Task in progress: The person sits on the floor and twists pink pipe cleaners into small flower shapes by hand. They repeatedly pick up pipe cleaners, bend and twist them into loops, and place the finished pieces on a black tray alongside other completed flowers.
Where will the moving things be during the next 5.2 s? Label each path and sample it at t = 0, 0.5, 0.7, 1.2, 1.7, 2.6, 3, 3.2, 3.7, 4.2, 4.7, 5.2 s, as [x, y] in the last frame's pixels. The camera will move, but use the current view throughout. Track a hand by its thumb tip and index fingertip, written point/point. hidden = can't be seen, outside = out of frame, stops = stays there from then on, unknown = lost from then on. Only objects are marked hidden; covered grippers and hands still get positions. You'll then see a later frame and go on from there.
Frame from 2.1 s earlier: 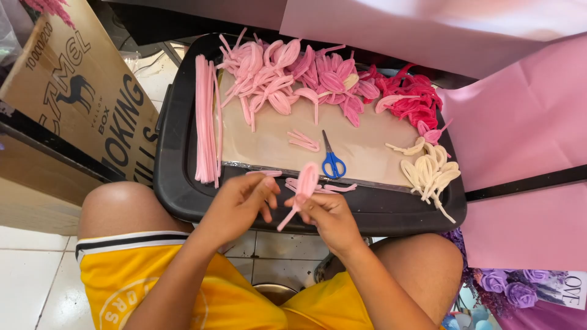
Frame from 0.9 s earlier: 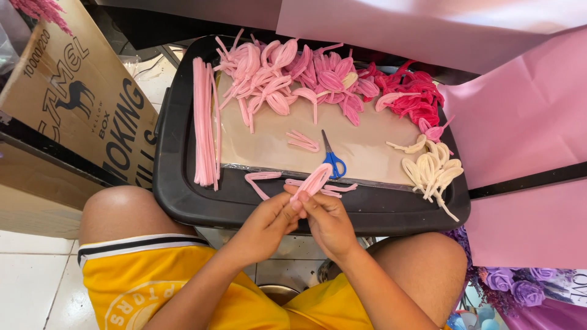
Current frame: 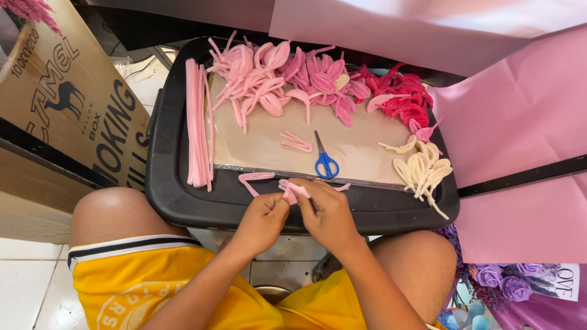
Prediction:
pink looped pipe cleaner petal: [293, 190] [298, 194] [287, 172] [264, 75] stops
long pink pipe cleaner: [211, 124] [211, 124] [211, 124] [211, 124] [211, 124] [211, 124] [225, 127] [235, 138] [266, 162] [247, 218] [308, 239] [293, 235]
short bent pink pipe cleaner: [251, 180] [251, 180] [251, 180] [251, 180] [268, 183] [283, 176] stops
left hand: [286, 203]/[283, 220] [288, 204]/[284, 221] [275, 188]/[278, 205] [234, 125]/[220, 128] [256, 193]/[258, 175] [222, 156]/[213, 152] [213, 153]/[211, 157] [234, 173]/[238, 183] [256, 200]/[255, 209] [204, 159]/[221, 163] [290, 206]/[306, 214] [288, 206]/[293, 229]
right hand: [296, 188]/[285, 181] [311, 186]/[302, 180] [311, 185]/[336, 148] [312, 187]/[316, 167] [299, 198]/[300, 192] [299, 193]/[297, 181] [316, 183]/[313, 178] [289, 200]/[288, 182] [268, 227]/[262, 225] [286, 290]/[284, 293] [296, 195]/[293, 193] [289, 201]/[287, 197]

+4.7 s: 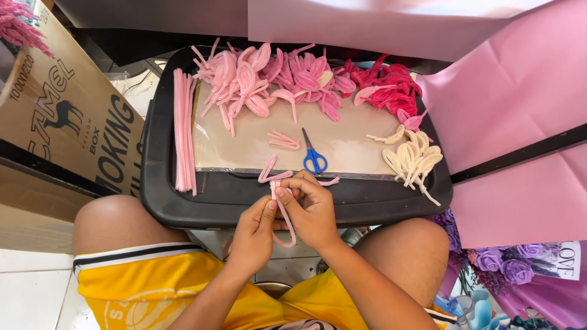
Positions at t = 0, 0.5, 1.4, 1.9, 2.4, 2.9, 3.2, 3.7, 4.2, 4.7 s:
long pink pipe cleaner: [288, 229] [273, 227] [288, 214] [286, 187] [253, 163] [226, 153] [243, 159] [250, 166] [245, 163] [263, 171]
short bent pink pipe cleaner: [270, 173] [270, 173] [270, 173] [270, 173] [270, 173] [283, 162] [282, 174] [273, 184] [270, 186] [269, 190]
left hand: [275, 201]/[292, 207] [273, 200]/[280, 222] [290, 214]/[291, 236] [289, 219]/[298, 245] [253, 190]/[265, 196] [239, 185]/[247, 182] [255, 191]/[263, 188] [259, 197]/[268, 196] [258, 195]/[267, 192] [267, 199]/[273, 193]
right hand: [279, 190]/[277, 188] [271, 196]/[270, 192] [298, 185]/[317, 179] [324, 169]/[320, 151] [282, 175]/[272, 174] [286, 164]/[284, 163] [289, 173]/[283, 175] [287, 184]/[283, 183] [277, 199]/[277, 174] [271, 186]/[268, 185]

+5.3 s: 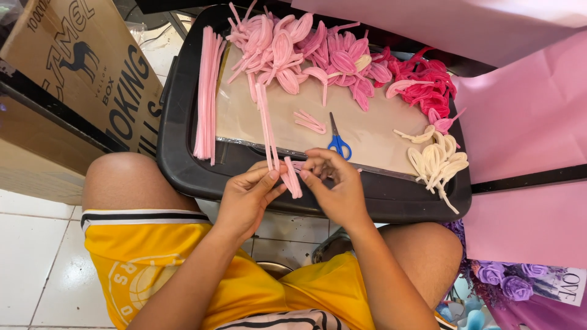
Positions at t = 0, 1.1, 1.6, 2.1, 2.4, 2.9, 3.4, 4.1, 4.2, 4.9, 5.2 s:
long pink pipe cleaner: [269, 138] [285, 147] [309, 159] [279, 166] [268, 166] [255, 160] [251, 161] [240, 155] [238, 154] [250, 157] [255, 159]
short bent pink pipe cleaner: [292, 177] [298, 168] [300, 181] [292, 192] [291, 191] [283, 193] [286, 188] [272, 181] [270, 181] [277, 188] [281, 192]
short V-folded pink pipe cleaner: [303, 169] [303, 169] [303, 169] [303, 169] [303, 169] [303, 169] [303, 169] [303, 169] [303, 169] [316, 156] [301, 169]
left hand: [277, 172]/[285, 165] [284, 182]/[284, 167] [294, 191]/[307, 181] [290, 181]/[292, 178] [282, 177]/[282, 176] [272, 170]/[273, 170] [269, 167]/[270, 169] [251, 161]/[253, 163] [251, 162]/[253, 162] [261, 169]/[262, 169] [267, 172]/[269, 173]
right hand: [300, 173]/[306, 152] [304, 171]/[302, 175] [301, 177]/[299, 185] [302, 189]/[303, 198] [299, 190]/[300, 191] [283, 208]/[287, 183] [286, 188]/[283, 185] [328, 159]/[325, 152] [343, 163]/[338, 159] [345, 173]/[339, 169] [336, 175]/[335, 170]

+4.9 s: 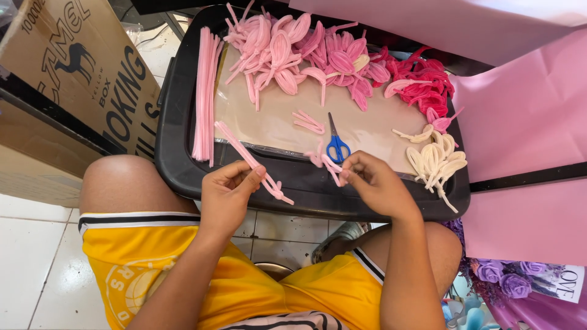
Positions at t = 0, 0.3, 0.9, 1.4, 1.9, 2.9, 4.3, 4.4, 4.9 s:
long pink pipe cleaner: [249, 159] [255, 161] [260, 162] [254, 160] [256, 161] [247, 174] [265, 176] [268, 177] [265, 171]
short bent pink pipe cleaner: [277, 190] [281, 194] [281, 210] [278, 204] [279, 204] hidden hidden hidden hidden
short folded pink pipe cleaner: [333, 169] [335, 167] [284, 190] [279, 196] [284, 196] hidden hidden hidden hidden
short V-folded pink pipe cleaner: [316, 158] [304, 171] stops
left hand: [261, 171]/[262, 171] [267, 173]/[269, 174] [273, 175]/[274, 176] [266, 169]/[270, 168] [270, 172]/[272, 169] [282, 192]/[285, 183] [286, 194]/[291, 193] [287, 194]/[291, 192] [284, 183]/[287, 183]
right hand: [345, 174]/[340, 170] [336, 176]/[335, 171] [286, 191]/[288, 188] [291, 189]/[284, 194] [281, 207]/[281, 180] [288, 196]/[288, 200] [292, 194]/[291, 209] [290, 197]/[296, 205] [289, 195]/[287, 204]

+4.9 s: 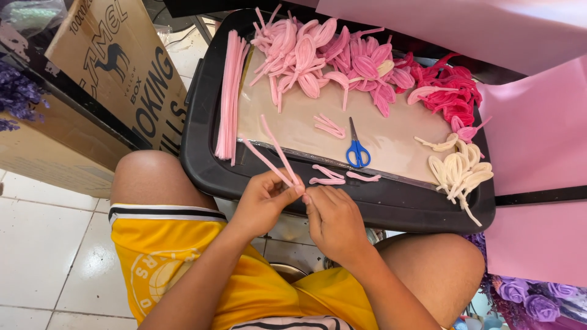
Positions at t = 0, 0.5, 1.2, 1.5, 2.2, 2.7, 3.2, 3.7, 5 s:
long pink pipe cleaner: [286, 171] [309, 169] [310, 184] [305, 185] [312, 185] [318, 187] [314, 189] [317, 190] [311, 187]
short folded pink pipe cleaner: hidden hidden [321, 216] [313, 215] [314, 214] [309, 202] [311, 201] [301, 199] [300, 199]
left hand: [304, 185]/[307, 185] [186, 117]/[187, 118] [312, 193]/[317, 191] [299, 182]/[305, 179] [314, 214]/[315, 198] [309, 207]/[314, 200] [311, 214]/[316, 205] [306, 203]/[309, 199] [312, 207]/[315, 197]
right hand: [309, 197]/[306, 206] [334, 190]/[326, 203] [317, 186]/[312, 184] [305, 199]/[303, 192] [307, 203]/[305, 197] [315, 202]/[313, 197] [307, 206]/[314, 208] [315, 206]/[316, 210] [314, 198]/[310, 204]

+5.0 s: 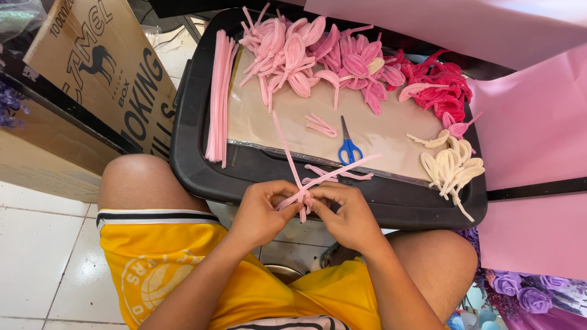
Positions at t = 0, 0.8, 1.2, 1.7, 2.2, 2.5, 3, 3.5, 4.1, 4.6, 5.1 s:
long pink pipe cleaner: [303, 187] [301, 187] [303, 184] [310, 190] [312, 190] [308, 190] [315, 187] [310, 190] [326, 239] [321, 227] [336, 182]
short bent pink pipe cleaner: [304, 211] [302, 208] [306, 205] [310, 213] [312, 218] [312, 223] [312, 212] [312, 213] [307, 246] [291, 221] [344, 152]
short folded pink pipe cleaner: [292, 200] [294, 210] [299, 201] [314, 211] [315, 217] [314, 222] [313, 213] [313, 213] [308, 245] [299, 210] [355, 154]
left hand: [304, 207]/[307, 197] [298, 202]/[303, 196] [305, 201]/[308, 191] [312, 204]/[318, 219] [317, 207]/[310, 227] [318, 208]/[321, 232] [312, 210]/[315, 229] [311, 206]/[314, 225] [307, 248]/[292, 261] [284, 176]/[297, 200] [313, 200]/[321, 183]
right hand: [306, 198]/[301, 204] [308, 198]/[303, 200] [309, 195]/[304, 192] [312, 194]/[306, 185] [305, 196]/[301, 197] [300, 208]/[297, 212] [310, 192]/[306, 198] [308, 194]/[310, 213] [324, 248]/[319, 245] [314, 231]/[306, 228] [338, 172]/[334, 176]

